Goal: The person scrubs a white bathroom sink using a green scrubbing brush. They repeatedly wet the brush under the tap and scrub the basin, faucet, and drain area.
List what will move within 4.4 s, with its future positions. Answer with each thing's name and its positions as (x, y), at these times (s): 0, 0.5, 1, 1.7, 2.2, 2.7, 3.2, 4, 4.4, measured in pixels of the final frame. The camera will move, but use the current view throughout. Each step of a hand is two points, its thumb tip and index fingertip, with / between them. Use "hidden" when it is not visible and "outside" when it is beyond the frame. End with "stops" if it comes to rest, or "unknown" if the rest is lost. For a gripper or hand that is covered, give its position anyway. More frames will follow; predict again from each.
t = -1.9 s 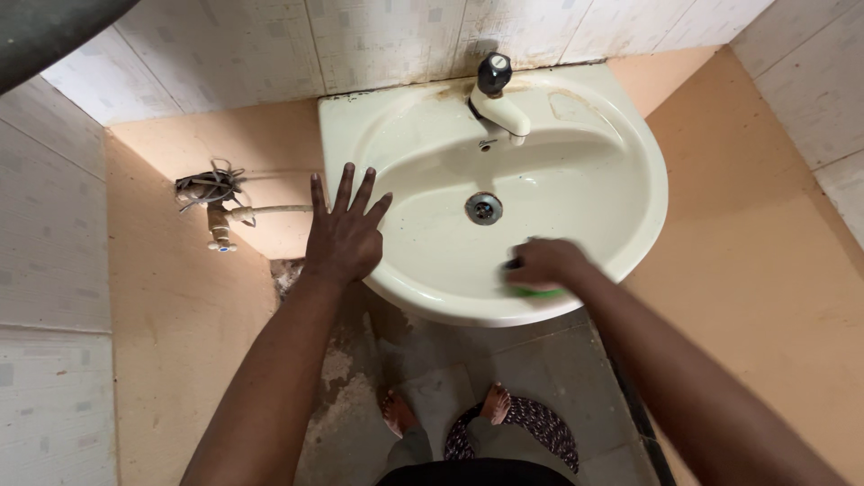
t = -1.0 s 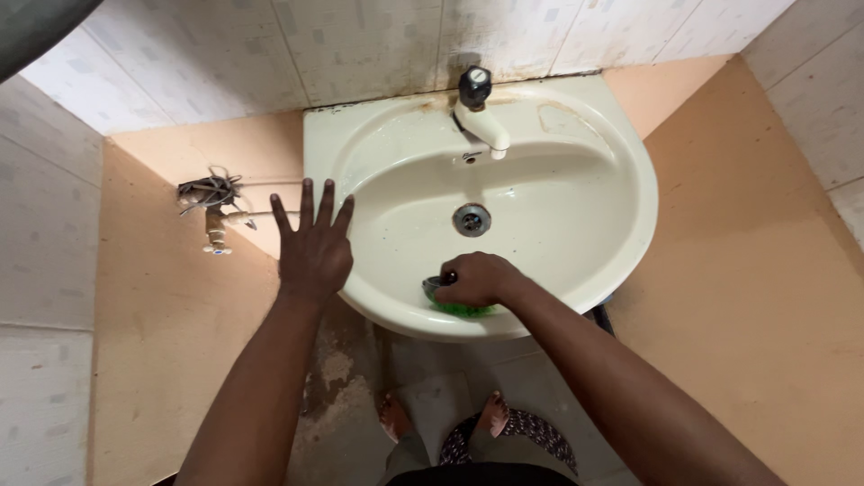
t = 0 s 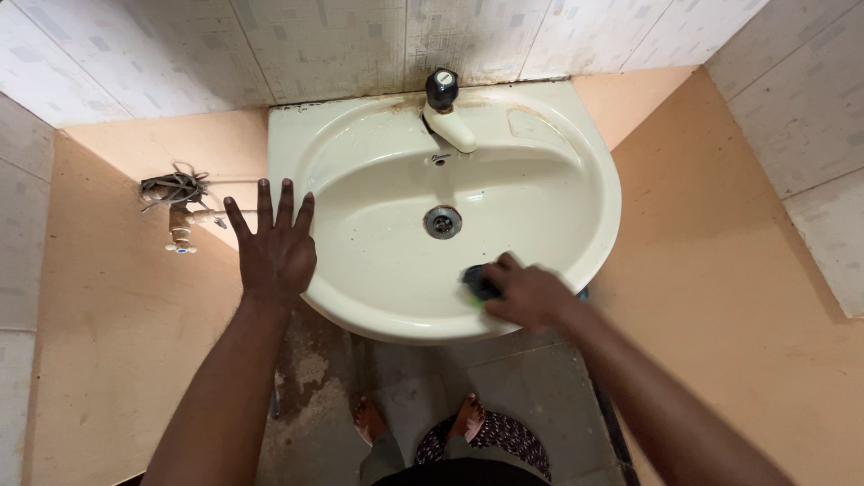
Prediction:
green-bristled scrubbing brush: (485, 285) (522, 287) (516, 286) (508, 304) (600, 233) (586, 234) (517, 298) (472, 291) (556, 233)
left hand: (298, 235)/(307, 193) (301, 239)/(311, 196) (299, 238)/(312, 198) (301, 238)/(313, 199) (387, 263)/(384, 231) (419, 275)/(416, 251) (417, 273)/(417, 250) (408, 276)/(410, 248) (409, 282)/(403, 246)
right hand: (486, 310)/(488, 278) (525, 331)/(528, 281) (508, 335)/(523, 285) (511, 349)/(516, 302) (596, 265)/(611, 231) (583, 267)/(599, 235) (508, 331)/(524, 297) (469, 320)/(481, 294) (558, 253)/(569, 240)

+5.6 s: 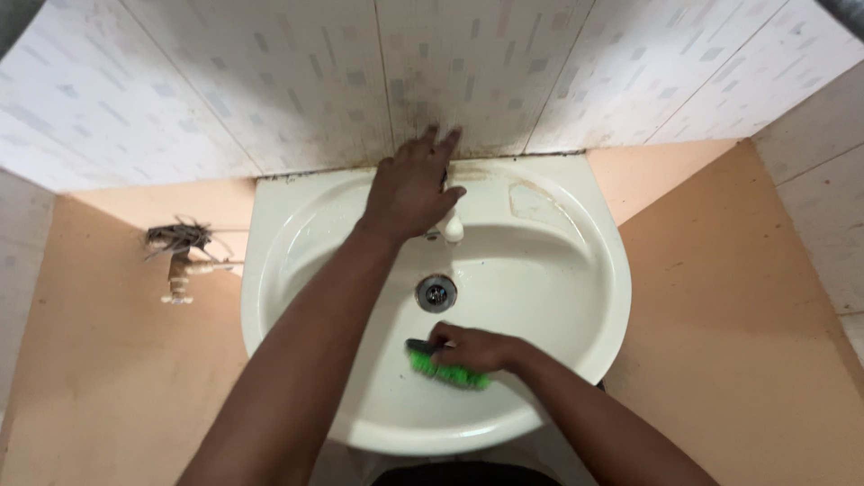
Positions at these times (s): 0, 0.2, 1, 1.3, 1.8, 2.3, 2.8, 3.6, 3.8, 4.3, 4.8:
green-bristled scrubbing brush: (447, 363) (475, 302) (461, 280) (461, 276) (392, 306) (345, 361) (355, 295) (352, 297) (349, 364) (376, 292) (418, 356)
left hand: (455, 195)/(450, 135) (442, 190)/(443, 173) (451, 157)/(433, 160) (440, 186)/(442, 181) (314, 257)/(321, 218) (285, 286)/(279, 246) (282, 284)/(277, 245) (284, 279)/(282, 242) (283, 281)/(280, 243) stops
right hand: (433, 359)/(430, 345) (487, 282)/(465, 288) (476, 259)/(447, 270) (476, 256)/(447, 268) (385, 313)/(393, 273) (357, 391)/(331, 334) (373, 327)/(351, 281) (374, 327)/(348, 281) (375, 390)/(334, 349) (398, 318)/(366, 274) (440, 384)/(398, 340)

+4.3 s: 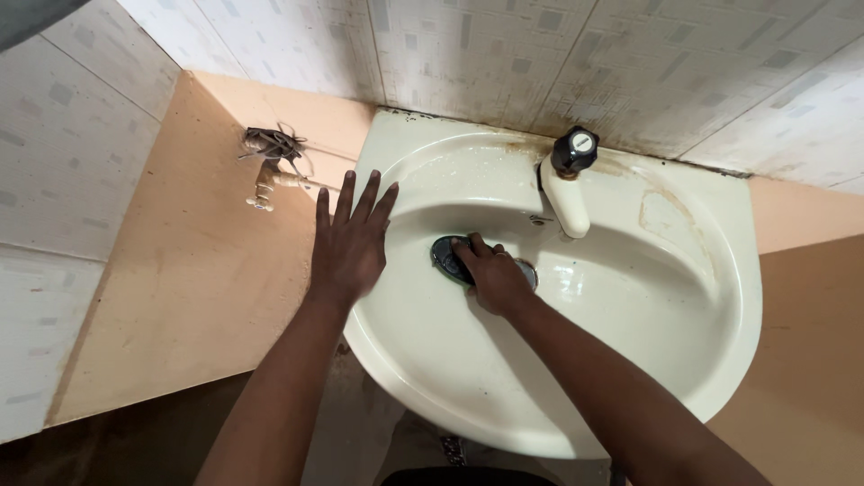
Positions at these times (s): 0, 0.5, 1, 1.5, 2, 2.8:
green-bristled scrubbing brush: (458, 261) (486, 339) (478, 359) (492, 286) (481, 347) (441, 302)
left hand: (382, 224)/(392, 184) (378, 226)/(390, 184) (382, 229)/(396, 189) (426, 275)/(442, 237) (406, 284)/(438, 245) (415, 287)/(433, 259)
right hand: (471, 294)/(454, 240) (504, 374)/(468, 316) (497, 389)/(461, 333) (511, 318)/(492, 271) (497, 378)/(466, 323) (449, 338)/(428, 284)

